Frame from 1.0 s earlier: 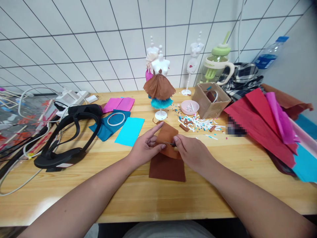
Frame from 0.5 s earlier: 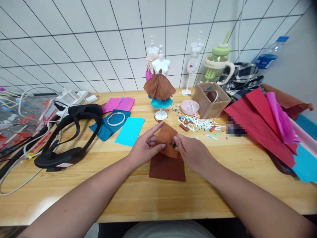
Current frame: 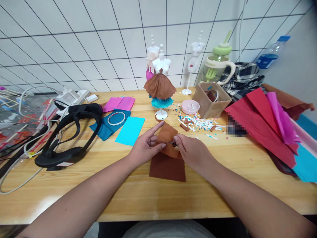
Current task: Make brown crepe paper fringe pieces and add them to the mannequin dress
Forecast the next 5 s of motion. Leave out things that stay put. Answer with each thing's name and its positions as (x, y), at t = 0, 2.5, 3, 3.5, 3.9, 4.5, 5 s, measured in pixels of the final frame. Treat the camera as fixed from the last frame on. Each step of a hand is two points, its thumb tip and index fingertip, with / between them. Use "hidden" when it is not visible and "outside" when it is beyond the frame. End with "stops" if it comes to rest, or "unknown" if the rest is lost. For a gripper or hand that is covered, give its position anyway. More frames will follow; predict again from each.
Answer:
brown crepe paper piece: (168, 134) (167, 131) (169, 130) (167, 134) (169, 129) (167, 137) (167, 148)
brown crepe paper piece: (168, 166) (167, 166) (168, 167) (169, 168) (168, 167) (162, 171) (131, 126)
small black thread snips: (176, 144) (173, 146) (172, 146) (172, 148) (178, 143) (177, 137) (176, 145)
left hand: (166, 145)/(162, 122) (168, 149)/(163, 124) (168, 150)/(164, 124) (170, 153)/(166, 126) (167, 146)/(161, 124) (159, 167)/(159, 160) (153, 143)/(154, 136)
right hand: (176, 138)/(178, 147) (173, 140)/(175, 148) (172, 140)/(174, 149) (171, 142)/(174, 149) (177, 135)/(180, 147) (176, 143)/(176, 139) (173, 144)/(168, 144)

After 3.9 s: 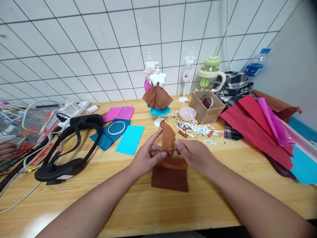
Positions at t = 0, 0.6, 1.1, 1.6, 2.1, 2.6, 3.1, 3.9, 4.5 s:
brown crepe paper piece: (168, 137) (167, 144) (168, 155) (168, 150) (164, 150) (163, 147) stops
brown crepe paper piece: (170, 175) (164, 179) (131, 135) stops
small black thread snips: (177, 150) (177, 144) (176, 152) (184, 141) (190, 139) stops
left hand: (167, 153)/(161, 131) (160, 175)/(160, 168) (153, 151)/(154, 144) (160, 161)/(164, 158) (159, 162)/(158, 159) (157, 158)/(157, 158) (160, 160)/(156, 158) (159, 153)/(153, 152) (162, 160)/(162, 157)
right hand: (176, 142)/(180, 154) (176, 150)/(176, 145) (173, 151)/(169, 151) (185, 143)/(181, 136) (177, 167)/(169, 157) (176, 161)/(169, 156) (171, 155)/(171, 155) (173, 147)/(177, 152) (175, 149)/(177, 149)

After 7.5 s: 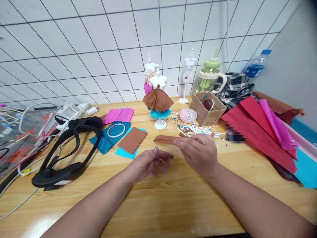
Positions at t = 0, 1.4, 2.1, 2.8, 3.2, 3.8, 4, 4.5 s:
brown crepe paper piece: (168, 140) (166, 150) (163, 145) (153, 138) (148, 137) (152, 138) stops
small black thread snips: (193, 141) (193, 141) (193, 141) (193, 148) (173, 156) (169, 171) (168, 170) (167, 169)
left hand: (159, 147)/(168, 157) (170, 156)/(172, 152) (169, 156)/(170, 149) (160, 146)/(160, 143) (157, 143)/(155, 143) (160, 144)/(159, 144) stops
right hand: (180, 146)/(174, 144) (172, 154)/(171, 154) (171, 156)/(169, 154) (189, 148)/(190, 148) (171, 148)/(169, 156) (163, 158)/(165, 164) stops

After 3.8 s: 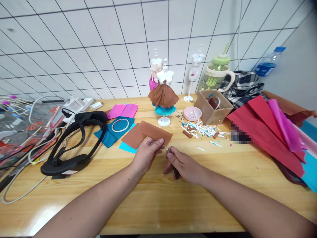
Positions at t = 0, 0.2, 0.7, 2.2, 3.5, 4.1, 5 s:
small black thread snips: (173, 166) (172, 166) (171, 165) (174, 155) (176, 159) stops

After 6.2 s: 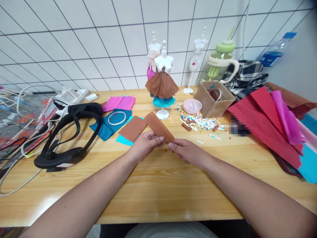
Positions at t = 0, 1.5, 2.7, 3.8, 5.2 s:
small black thread snips: (172, 145) (175, 153) (174, 146) (175, 154) (174, 144)

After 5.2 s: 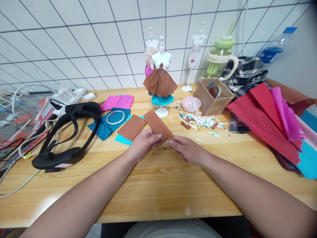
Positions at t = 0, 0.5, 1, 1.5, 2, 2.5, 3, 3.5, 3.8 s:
small black thread snips: (173, 142) (173, 147) (174, 152) (174, 151) (174, 144) (173, 142) (174, 142) (175, 151) (175, 151)

